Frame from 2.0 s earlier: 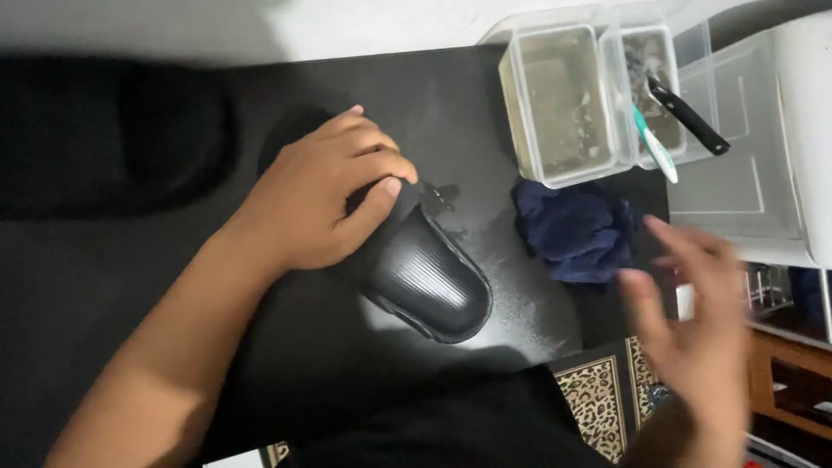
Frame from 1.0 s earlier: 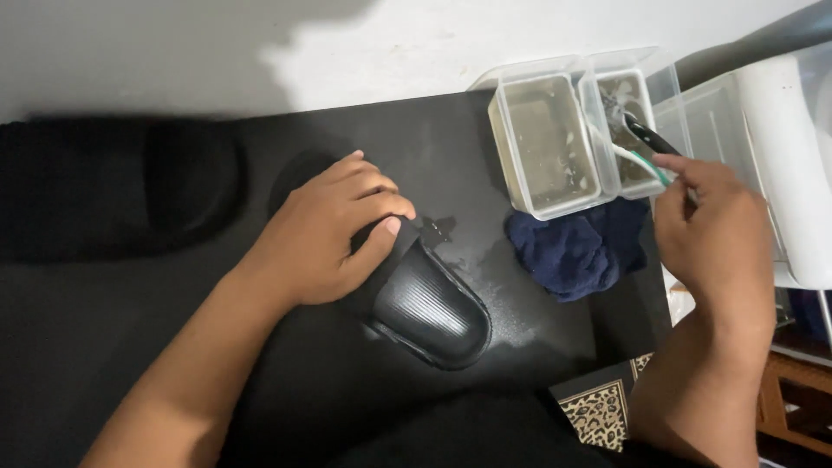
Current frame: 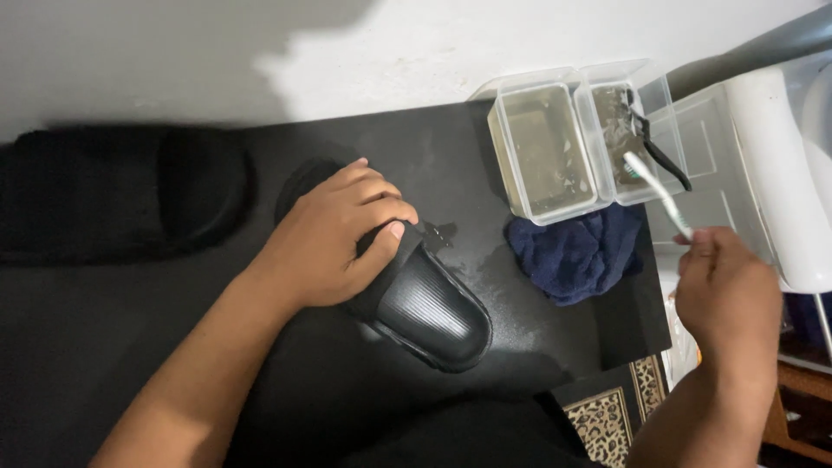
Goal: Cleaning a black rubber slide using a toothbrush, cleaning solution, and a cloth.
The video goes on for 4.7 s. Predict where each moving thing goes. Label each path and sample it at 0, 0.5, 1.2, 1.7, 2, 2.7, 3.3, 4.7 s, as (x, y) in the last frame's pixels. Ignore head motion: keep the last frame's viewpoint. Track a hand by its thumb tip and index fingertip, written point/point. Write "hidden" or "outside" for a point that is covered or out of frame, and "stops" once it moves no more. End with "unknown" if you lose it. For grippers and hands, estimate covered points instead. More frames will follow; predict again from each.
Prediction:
white and green toothbrush: (666, 202) (561, 135) (629, 215) (630, 216) (535, 271) (433, 320) (454, 292) (450, 269)
right hand: (704, 237)/(683, 242) (590, 154)/(595, 153) (675, 240)/(667, 255) (673, 245)/(661, 258) (580, 304)/(569, 299) (454, 342)/(433, 311) (477, 315)/(463, 306) (462, 283)/(452, 276)

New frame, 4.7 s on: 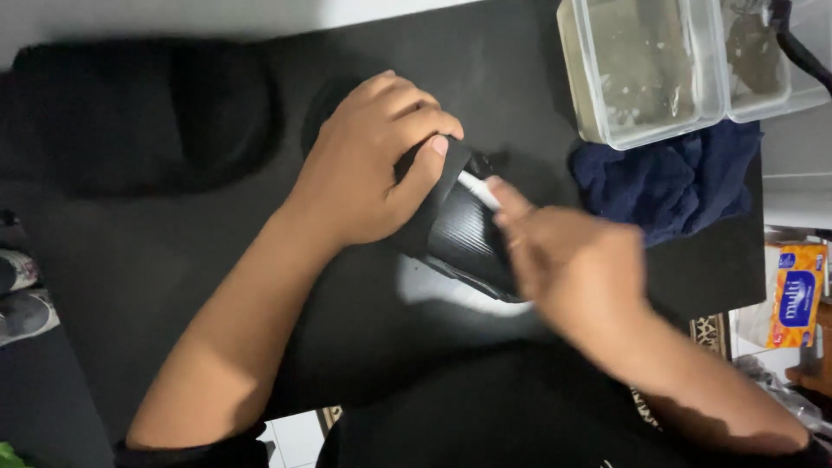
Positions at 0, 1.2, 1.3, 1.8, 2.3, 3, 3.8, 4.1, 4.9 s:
black rubber slide: (422, 192) (423, 189) (422, 188) (425, 190) (396, 204) (461, 164) (473, 166) (477, 160) (468, 157)
white and green toothbrush: (497, 203) (502, 224) (498, 201) (491, 240) (567, 218) (793, 80) (776, 54) (808, 9) (623, 272)
left hand: (440, 138)/(456, 138) (439, 137)/(454, 136) (439, 134)/(456, 134) (452, 154)/(455, 134) (438, 200)/(368, 159) (485, 204)/(435, 177) (483, 179)/(473, 98) (486, 180)/(475, 88) (496, 196)/(513, 145)
right hand: (511, 220)/(499, 212) (532, 250)/(502, 242) (512, 225)/(503, 193) (517, 262)/(489, 254) (600, 258)/(579, 225) outside/(825, 116) (787, 77)/(797, 56) (826, 36)/(831, 24) (639, 306)/(634, 276)

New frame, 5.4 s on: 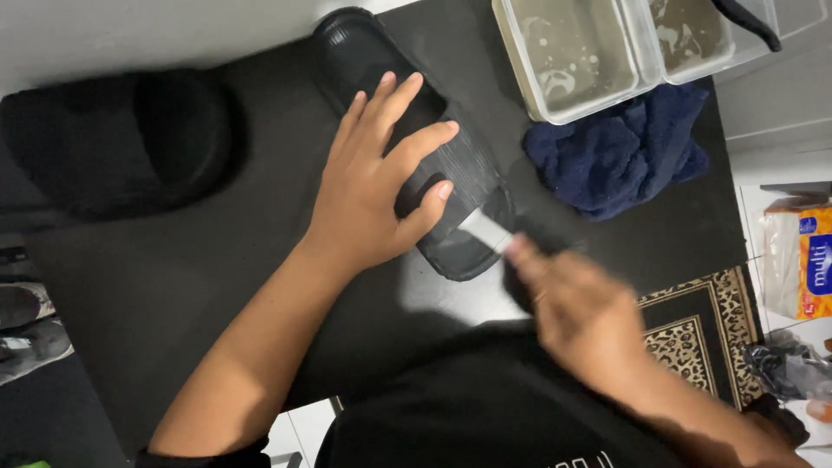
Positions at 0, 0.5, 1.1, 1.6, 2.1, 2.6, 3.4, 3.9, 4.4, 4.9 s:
white and green toothbrush: (512, 247) (503, 267) (524, 279) (506, 269) (543, 238) (548, 263) (536, 250) (502, 273) (509, 262) (524, 241)
right hand: (544, 279)/(516, 245) (540, 296)/(504, 271) (563, 311)/(528, 278) (532, 293)/(502, 264) (564, 260)/(553, 269) (580, 297)/(555, 267) (593, 294)/(564, 273) (544, 297)/(502, 269) (541, 292)/(511, 276) (543, 262)/(523, 227)

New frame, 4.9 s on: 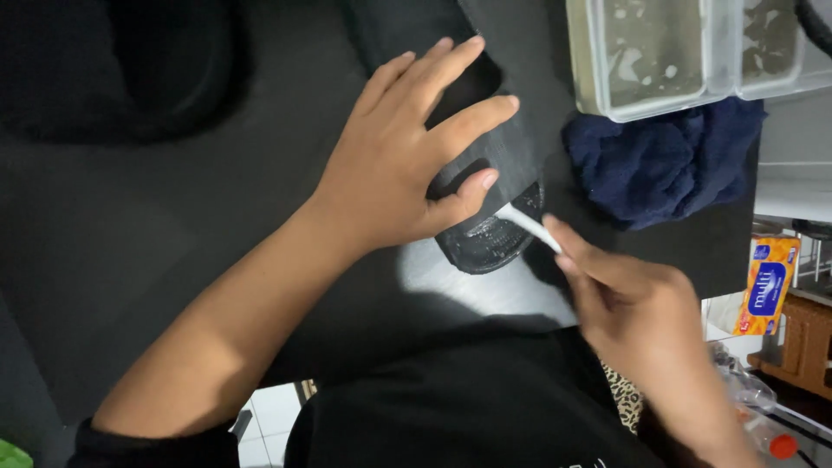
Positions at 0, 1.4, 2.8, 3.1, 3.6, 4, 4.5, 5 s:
white and green toothbrush: (551, 242) (526, 267) (612, 218) (584, 243) (591, 254) (538, 251) (588, 229) (534, 263)
left hand: (490, 167)/(506, 106) (499, 184)/(440, 52) (495, 179)/(442, 55) stops
right hand: (567, 266)/(553, 227) (546, 300)/(534, 285) (634, 236)/(622, 226) (619, 278)/(602, 252) (615, 287)/(606, 253) (554, 275)/(539, 249) (607, 252)/(607, 234) (550, 291)/(545, 261)

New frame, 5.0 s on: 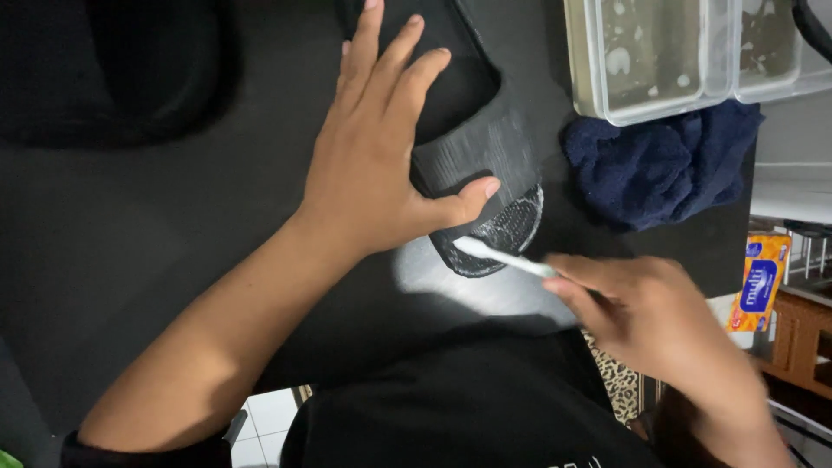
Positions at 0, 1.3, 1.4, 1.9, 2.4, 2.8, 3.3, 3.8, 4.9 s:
white and green toothbrush: (534, 268) (590, 254) (610, 224) (513, 277) (522, 268) (523, 269) (532, 286) (530, 260) (527, 281)
right hand: (551, 296)/(546, 266) (621, 290)/(618, 264) (637, 247)/(632, 234) (532, 299)/(530, 280) (529, 290)/(534, 284) (533, 288)/(535, 284) (548, 312)/(558, 317) (536, 280)/(538, 280) (541, 308)/(562, 317)

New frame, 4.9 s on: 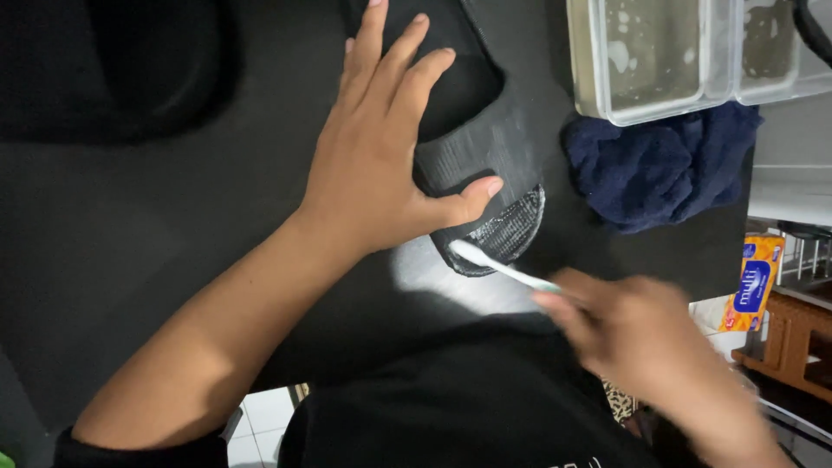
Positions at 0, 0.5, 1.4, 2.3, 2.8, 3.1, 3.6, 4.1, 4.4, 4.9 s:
black rubber slide: (458, 117) (458, 115) (460, 121) (438, 127) (452, 122) (447, 125) stops
white and green toothbrush: (528, 279) (575, 234) (554, 241) (568, 224) (544, 238) (525, 254) (565, 260) (569, 246) (730, 197) (749, 80)
left hand: (494, 184)/(451, 63) (495, 184)/(451, 63) (497, 187)/(452, 69) (518, 207)/(399, 161) (504, 207)/(444, 151) (497, 208)/(450, 139) (499, 207)/(454, 138) (500, 201)/(451, 137) (496, 197)/(455, 111) (490, 194)/(457, 114)
right hand: (542, 306)/(563, 316) (583, 256)/(594, 242) (553, 251)/(579, 275) (581, 235)/(596, 247) (550, 254)/(567, 275) (537, 274)/(534, 278) (588, 281)/(592, 308) (590, 271)/(588, 292) (777, 233)/(761, 238) (779, 42)/(785, 78)

